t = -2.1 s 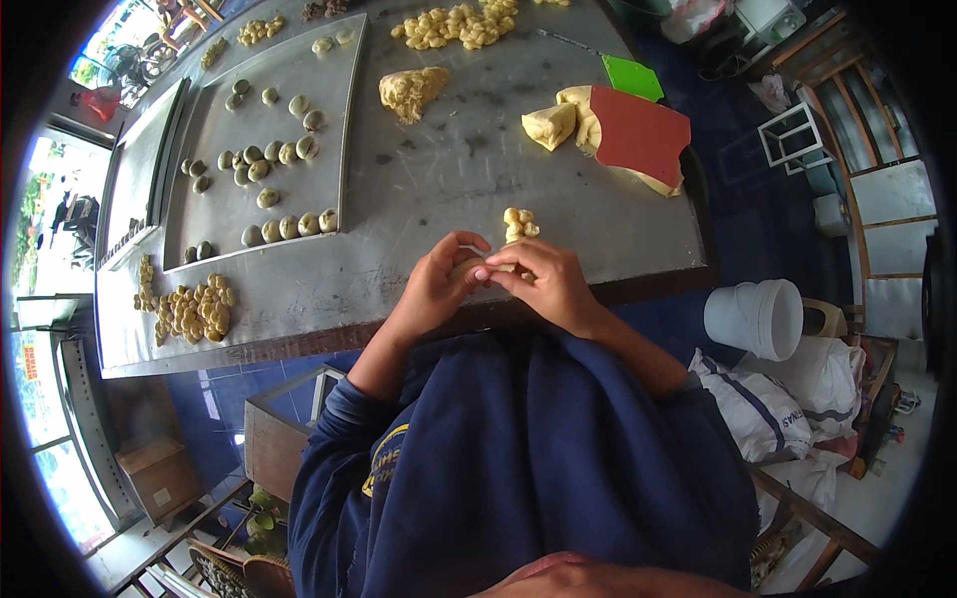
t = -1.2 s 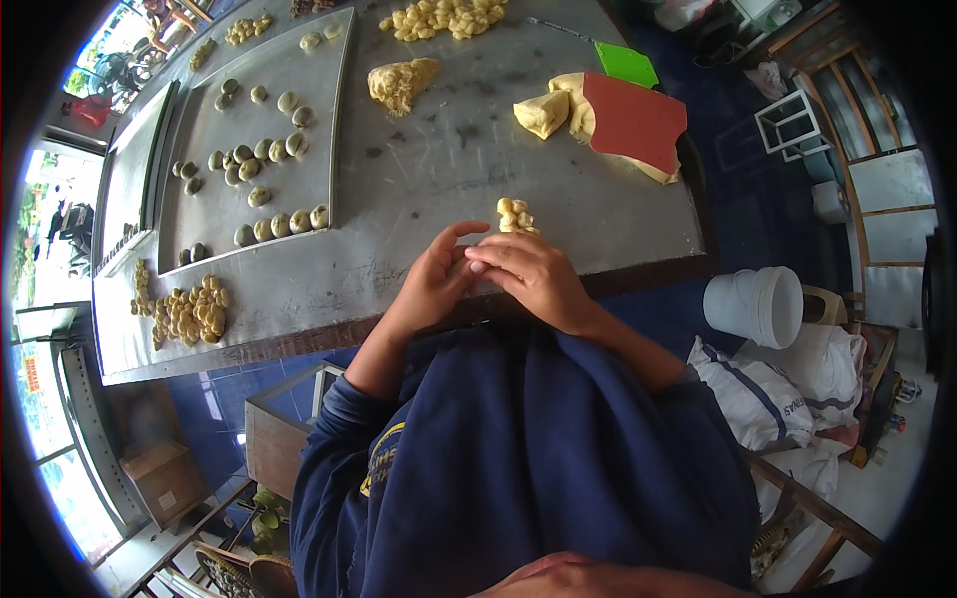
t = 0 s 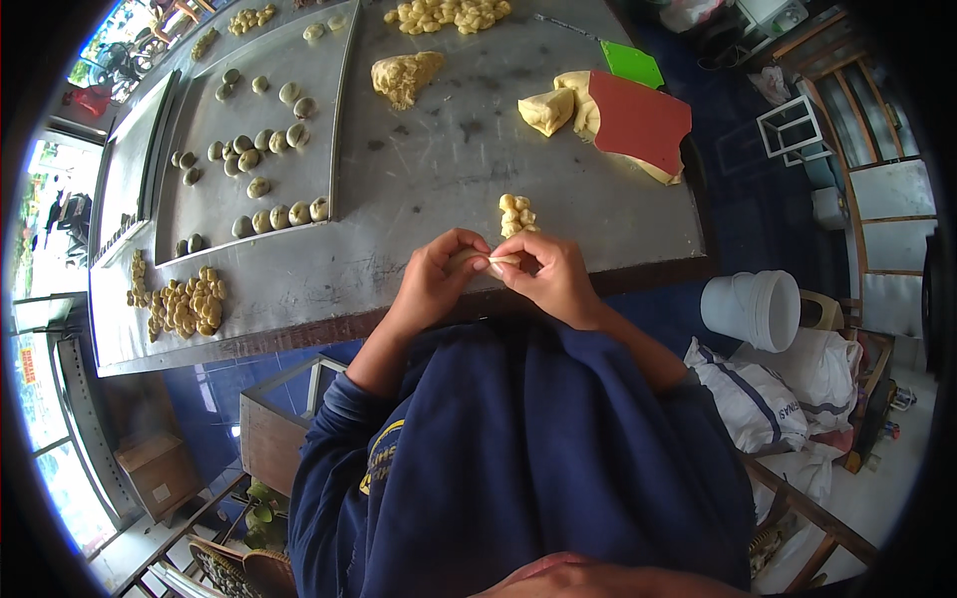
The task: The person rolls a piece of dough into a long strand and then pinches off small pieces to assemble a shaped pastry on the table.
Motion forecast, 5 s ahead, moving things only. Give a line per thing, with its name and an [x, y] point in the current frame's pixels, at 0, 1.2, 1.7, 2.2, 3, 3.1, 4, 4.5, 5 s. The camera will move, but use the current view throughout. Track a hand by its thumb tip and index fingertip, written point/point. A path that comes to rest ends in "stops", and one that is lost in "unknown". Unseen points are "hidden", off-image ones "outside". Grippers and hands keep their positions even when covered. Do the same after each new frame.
strand of pale yellow dough: [473, 260] [480, 249] [454, 248] [476, 260] [467, 250] [467, 249] [466, 241] [483, 255] [451, 243]
left hand: [483, 257]/[481, 240] [483, 252]/[477, 237] [465, 257]/[463, 233] [487, 257]/[483, 242] [482, 248]/[481, 221] [486, 248]/[483, 222] [471, 251]/[471, 226] [482, 247]/[479, 236] [460, 250]/[451, 227]
right hand: [497, 266]/[496, 254] [516, 265]/[509, 254] [536, 281]/[534, 254] [505, 267]/[506, 259] [493, 259]/[482, 230] [491, 259]/[484, 234] [525, 232]/[525, 203] [505, 255]/[498, 249] [543, 235]/[543, 214]

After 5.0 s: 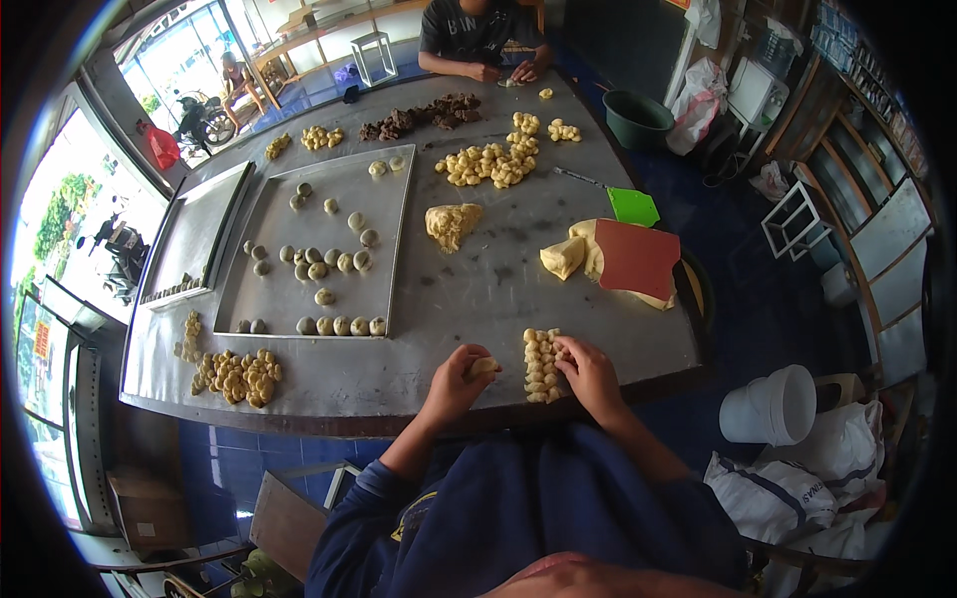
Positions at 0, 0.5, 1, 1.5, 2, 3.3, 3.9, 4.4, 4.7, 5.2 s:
strand of pale yellow dough: [483, 366] [507, 379] [470, 363] [474, 363] [479, 364] [486, 369] hidden hidden hidden hidden
left hand: [491, 372]/[484, 353] [515, 377]/[514, 360] [478, 364]/[471, 350] [519, 378]/[520, 350] [488, 365]/[483, 353] [491, 371]/[499, 360] [511, 382]/[507, 345] [430, 377]/[425, 349] [407, 381]/[399, 359] [414, 385]/[402, 364]
right hand: [559, 361]/[559, 343] [520, 383]/[517, 371] [565, 366]/[564, 351] [522, 388]/[516, 366] [558, 374]/[558, 360] [560, 340]/[560, 328] [514, 389]/[502, 370] [587, 332]/[578, 323] [568, 346]/[570, 334] [529, 344]/[533, 305]

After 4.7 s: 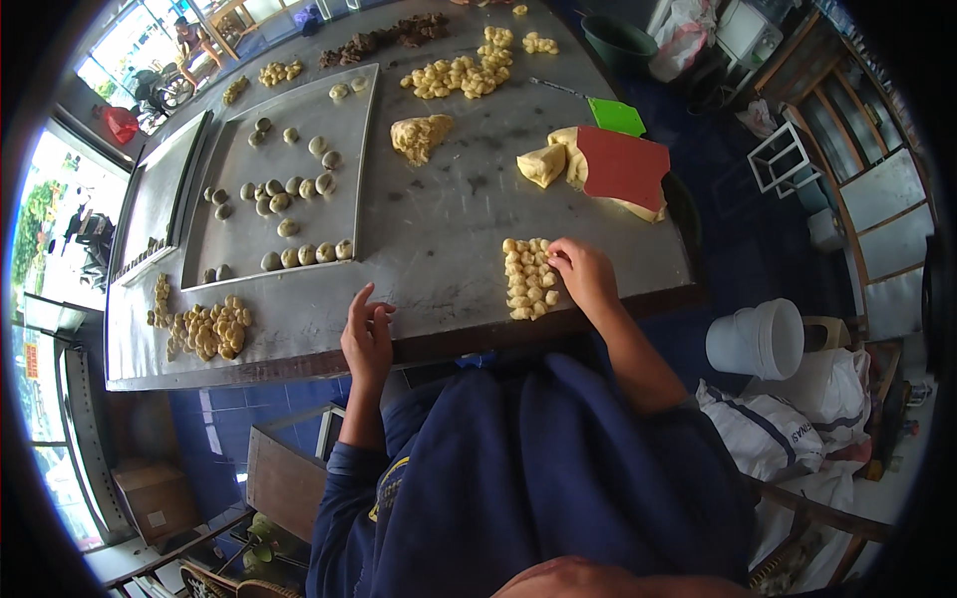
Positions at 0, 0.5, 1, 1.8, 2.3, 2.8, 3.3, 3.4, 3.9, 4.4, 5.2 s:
small crumbly chunk of yellow filling: hidden hidden hidden [449, 142] [530, 204] [598, 243] stops
left hand: [380, 307]/[370, 283] [388, 310]/[374, 288] [395, 311]/[379, 289] [391, 308]/[380, 288] [385, 308]/[376, 289] [374, 309]/[368, 290] [373, 307]/[369, 289] [374, 307]/[371, 288] [477, 219]/[483, 204] [493, 243]/[504, 228] [498, 256]/[502, 246]
right hand: [552, 260]/[554, 247] [510, 258]/[513, 215] [435, 141]/[424, 123] [446, 138]/[447, 133] [541, 194]/[534, 192] [610, 240]/[612, 235] [601, 260]/[602, 250] [602, 259]/[602, 251] [521, 241]/[525, 236] [523, 250]/[527, 248] [525, 281]/[529, 273]

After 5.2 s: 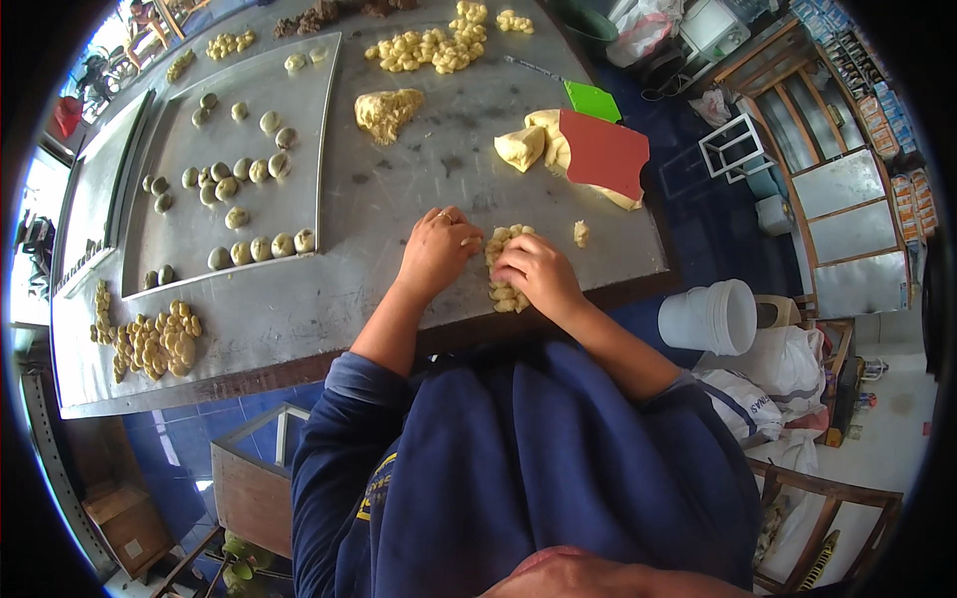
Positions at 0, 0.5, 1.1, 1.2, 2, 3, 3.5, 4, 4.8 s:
small yellow dough ball: [472, 220] [463, 213] [454, 206] [454, 206] [441, 197] stops
small yellow dough ball: hidden hidden hidden hidden hidden [462, 224] [448, 216] [434, 209] [434, 209]
left hand: [471, 243]/[475, 231] [468, 221]/[469, 212] [452, 219]/[458, 207] [452, 216]/[456, 204] [487, 257]/[487, 245] [464, 219]/[467, 204] [452, 221]/[457, 214] [481, 263]/[483, 249] [479, 249]/[479, 234]
right hand: [503, 269]/[507, 261] [580, 250]/[577, 238] [520, 267]/[521, 262] [518, 270]/[519, 264] [513, 296]/[510, 292] [584, 245]/[582, 236] [532, 283]/[535, 279] [516, 283]/[518, 277] [518, 258]/[519, 254]

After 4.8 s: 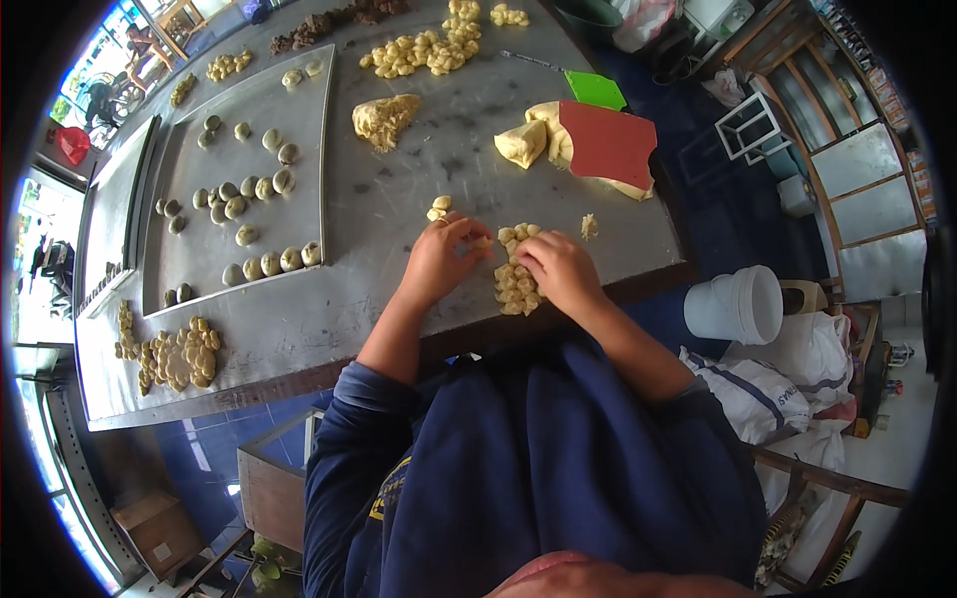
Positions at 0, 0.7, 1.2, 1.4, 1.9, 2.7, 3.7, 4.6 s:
small yellow dough ball: [483, 244] [467, 228] [439, 206] [428, 197] stops
small yellow dough ball: hidden hidden hidden hidden [496, 246] hidden [459, 204] [459, 204]
left hand: [485, 251]/[484, 236] [474, 233]/[482, 211] [450, 214]/[456, 193] [483, 238]/[495, 213] [494, 250]/[495, 236] [480, 237]/[482, 219] [497, 258]/[511, 243] [492, 256]/[493, 236]
right hand: [526, 258]/[526, 254] [505, 236]/[504, 230] [597, 238]/[591, 225] [583, 243]/[581, 231] [525, 235]/[521, 232] [556, 244]/[557, 229] [553, 283]/[551, 281] [534, 221]/[541, 220]

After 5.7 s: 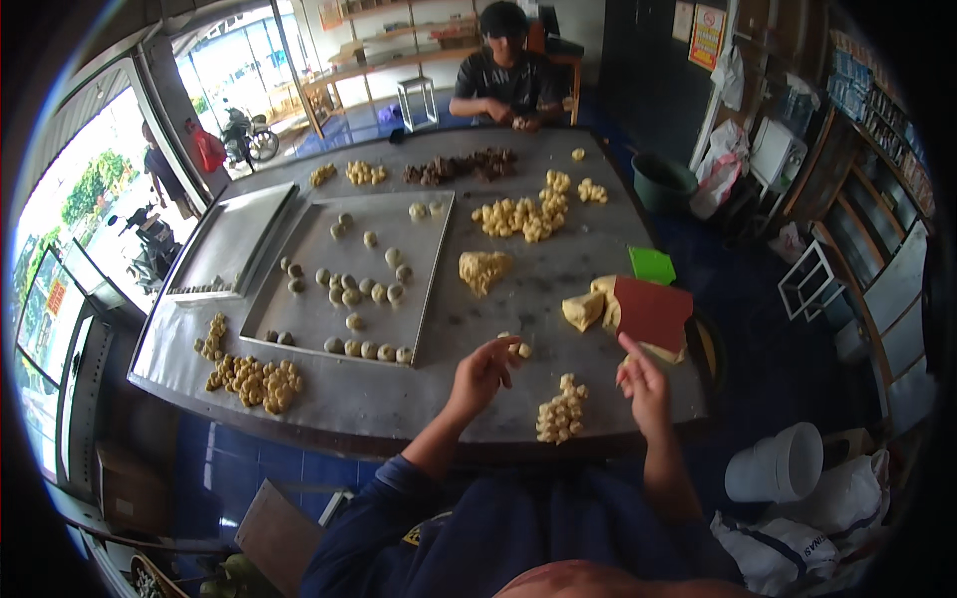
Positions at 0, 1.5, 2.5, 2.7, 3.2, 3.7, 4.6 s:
small yellow dough ball: hidden [565, 380] [548, 348] stops
left hand: [501, 358]/[511, 340] [507, 381]/[516, 377] [545, 408]/[544, 396] [554, 414]/[551, 403] [526, 384]/[534, 380] [508, 379]/[518, 364] [544, 431]/[547, 414]
right hand: [625, 363]/[620, 341] [569, 378]/[562, 370] [572, 390]/[573, 375] [575, 402]/[578, 392] [583, 382]/[576, 377] [615, 366]/[609, 348] [567, 402]/[567, 391]

